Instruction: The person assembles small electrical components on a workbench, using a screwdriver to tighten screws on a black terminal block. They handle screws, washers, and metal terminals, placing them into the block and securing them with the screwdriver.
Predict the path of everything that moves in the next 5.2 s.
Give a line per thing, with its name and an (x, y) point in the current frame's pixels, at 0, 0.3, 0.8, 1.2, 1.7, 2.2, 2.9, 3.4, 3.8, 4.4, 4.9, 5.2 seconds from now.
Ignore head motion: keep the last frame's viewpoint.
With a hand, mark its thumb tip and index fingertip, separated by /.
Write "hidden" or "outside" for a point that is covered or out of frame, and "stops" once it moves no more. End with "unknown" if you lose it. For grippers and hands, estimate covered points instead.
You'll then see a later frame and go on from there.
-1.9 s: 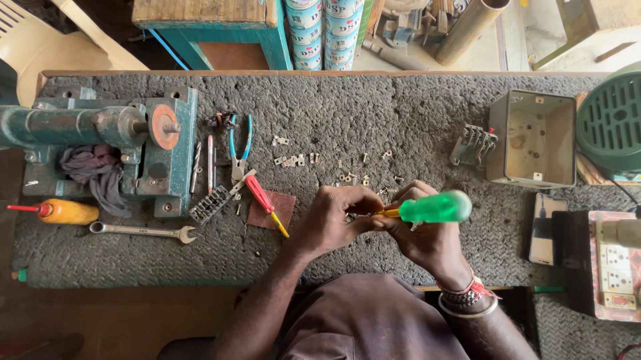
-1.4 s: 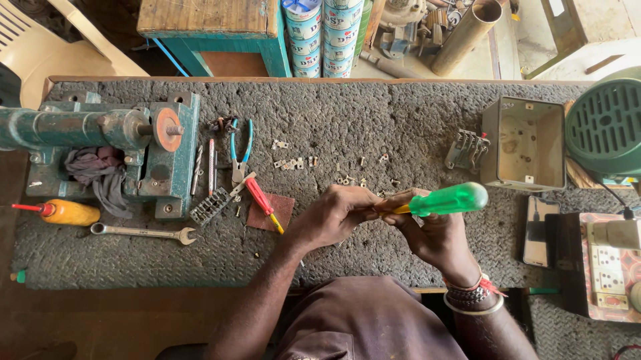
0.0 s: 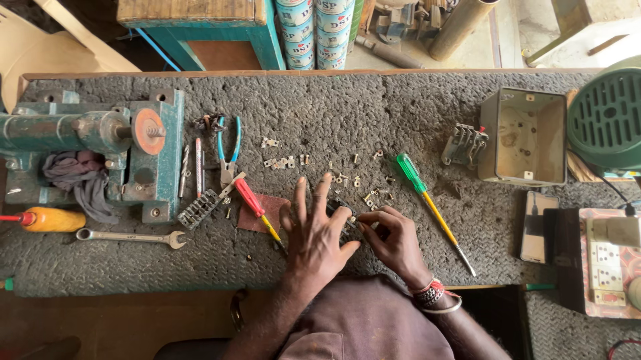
green-handled screwdriver: (430, 204) (430, 204) (430, 204) (430, 204) (430, 204) (430, 204) (430, 204) (430, 204) (430, 204) (430, 204) (430, 204) (419, 219)
small metal terminal with screw: (352, 219) (358, 224) (354, 226) (352, 226) (349, 226) (349, 228) (344, 230) (345, 230) (348, 229) stops
left hand: (355, 246)/(341, 214) (359, 245)/(347, 222) (359, 246)/(345, 226) (360, 253)/(344, 228) (365, 256)/(344, 225) (367, 255)/(340, 232) (362, 256)/(334, 234) (366, 258)/(340, 231) (364, 257)/(336, 233) (366, 255)/(342, 232) (353, 239)/(343, 227) (353, 230)/(344, 226)
right hand: (361, 227)/(360, 218) (367, 237)/(363, 226) (365, 242)/(357, 231) (364, 241)/(355, 230) (367, 238)/(355, 229) (367, 238)/(355, 231) (361, 239)/(348, 232) (362, 241)/(352, 231) (361, 242)/(350, 234) (361, 242)/(351, 235) (407, 221)/(430, 208) (420, 216)/(429, 217)

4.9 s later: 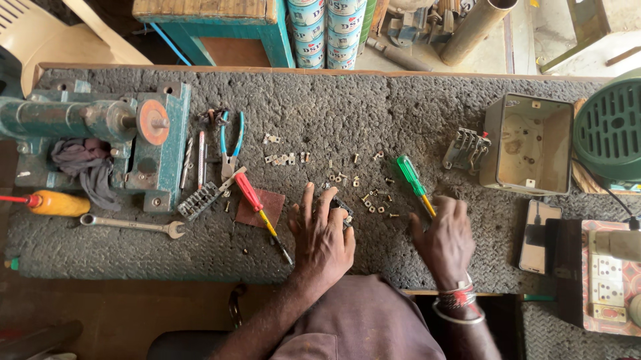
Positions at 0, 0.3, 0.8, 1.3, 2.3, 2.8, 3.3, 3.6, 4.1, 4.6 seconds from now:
green-handled screwdriver: (428, 205) (427, 204) (480, 204) (423, 236) (411, 233) (402, 234) (390, 242) (385, 238) (384, 247) (390, 232)
black terminal block: (340, 212) (342, 212) (346, 210) (346, 206) (347, 203) stops
left hand: (351, 231)/(342, 217) (353, 222)/(343, 216) (345, 222)/(344, 218) (346, 228)/(344, 226) (348, 224)/(345, 221) (345, 216)/(342, 220) (350, 223)/(345, 218) (352, 224)/(345, 216) (352, 222)/(346, 214) (349, 226)/(345, 214)
right hand: (412, 217)/(439, 202) (427, 211)/(437, 213) (435, 213)/(466, 187) (393, 234)/(399, 208) (385, 229)/(383, 204) (370, 225)/(373, 200) (369, 236)/(364, 223) (366, 226)/(362, 216) (358, 235)/(359, 225) (370, 226)/(360, 211)

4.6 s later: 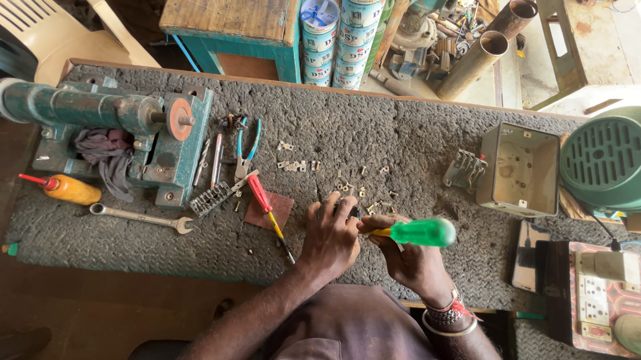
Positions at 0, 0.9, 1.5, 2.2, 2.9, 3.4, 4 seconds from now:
green-handled screwdriver: (401, 233) (420, 236) (418, 241) (411, 236) (406, 240) (463, 220) (413, 209)
black terminal block: (351, 214) (351, 214) (351, 215) (350, 214) (350, 213) (350, 214) (347, 228)
right hand: (373, 237)/(366, 221) (388, 240)/(379, 224) (386, 243)/(378, 226) (371, 239)/(374, 221) (374, 243)/(374, 213) (446, 228)/(428, 207) (403, 226)/(409, 211)

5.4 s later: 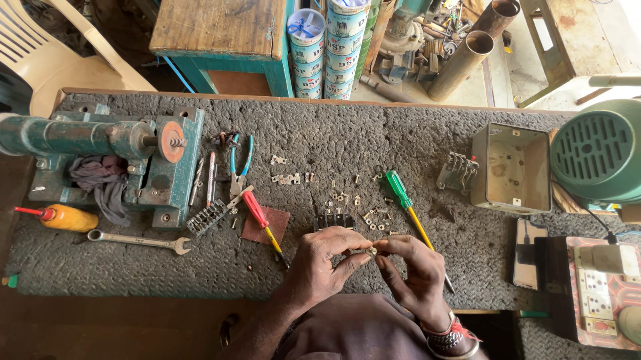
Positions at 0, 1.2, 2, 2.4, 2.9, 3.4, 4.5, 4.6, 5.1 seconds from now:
small metal terminal with screw: (372, 251) (357, 265) (365, 253) (355, 247) (356, 245) (355, 245) (353, 240) (353, 239) hidden
left hand: (371, 257)/(369, 244) (353, 270)/(358, 261) (349, 266)/(341, 257) (345, 261)/(337, 215) (342, 254)/(335, 212) (341, 255)/(336, 213) (354, 252)/(350, 241) stops
right hand: (378, 259)/(382, 246) (365, 275)/(364, 260) (367, 263)/(367, 252) (360, 261)/(356, 247) (361, 259)/(357, 245) (360, 260)/(354, 246) (368, 254)/(353, 243) (365, 250)/(358, 240) (417, 233)/(431, 239)

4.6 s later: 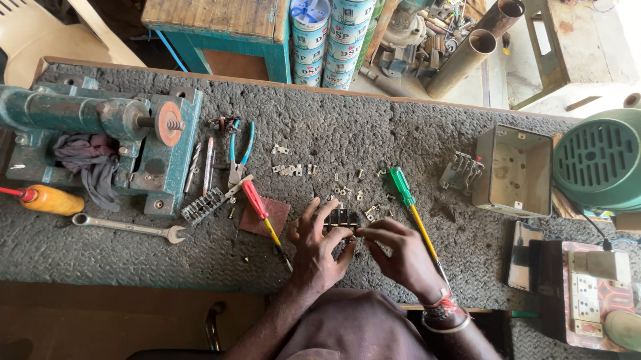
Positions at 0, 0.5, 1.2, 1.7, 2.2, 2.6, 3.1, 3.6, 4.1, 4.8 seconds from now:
green-handled screwdriver: (416, 214) (414, 216) (448, 248) (443, 247) (418, 247) (402, 233) (396, 242) (387, 239) (404, 232) (398, 229)
left hand: (352, 245)/(349, 235) (351, 244)/(348, 235) (350, 244)/(348, 236) (352, 242)/(348, 236) (351, 244)/(349, 237) (353, 242)/(348, 235) (354, 245)/(350, 236) (358, 247)/(352, 235) (371, 238)/(367, 229) (366, 232)/(368, 227)
right hand: (366, 243)/(359, 233) (414, 228)/(428, 234) (393, 241)/(398, 229) (388, 240)/(399, 229) (368, 248)/(378, 239) (369, 241)/(360, 227) (355, 254)/(366, 238) (352, 253)/(369, 236) (355, 253)/(372, 228) (367, 253)/(366, 228)

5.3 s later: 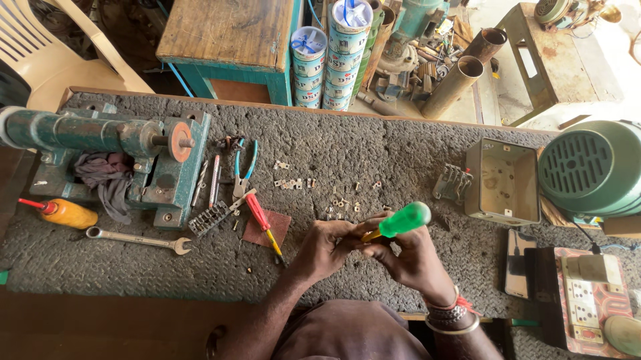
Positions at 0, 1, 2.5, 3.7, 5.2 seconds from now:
green-handled screwdriver: (389, 227) (379, 241) (427, 219) stops
left hand: (363, 237)/(364, 238) (360, 249)/(358, 240) (336, 262)/(322, 216) (354, 291)/(349, 280) (346, 282)/(350, 275)
right hand: (363, 257)/(366, 238) (345, 252)/(368, 241) (426, 231)/(429, 227) (356, 289)/(354, 288) (352, 285)/(353, 276)

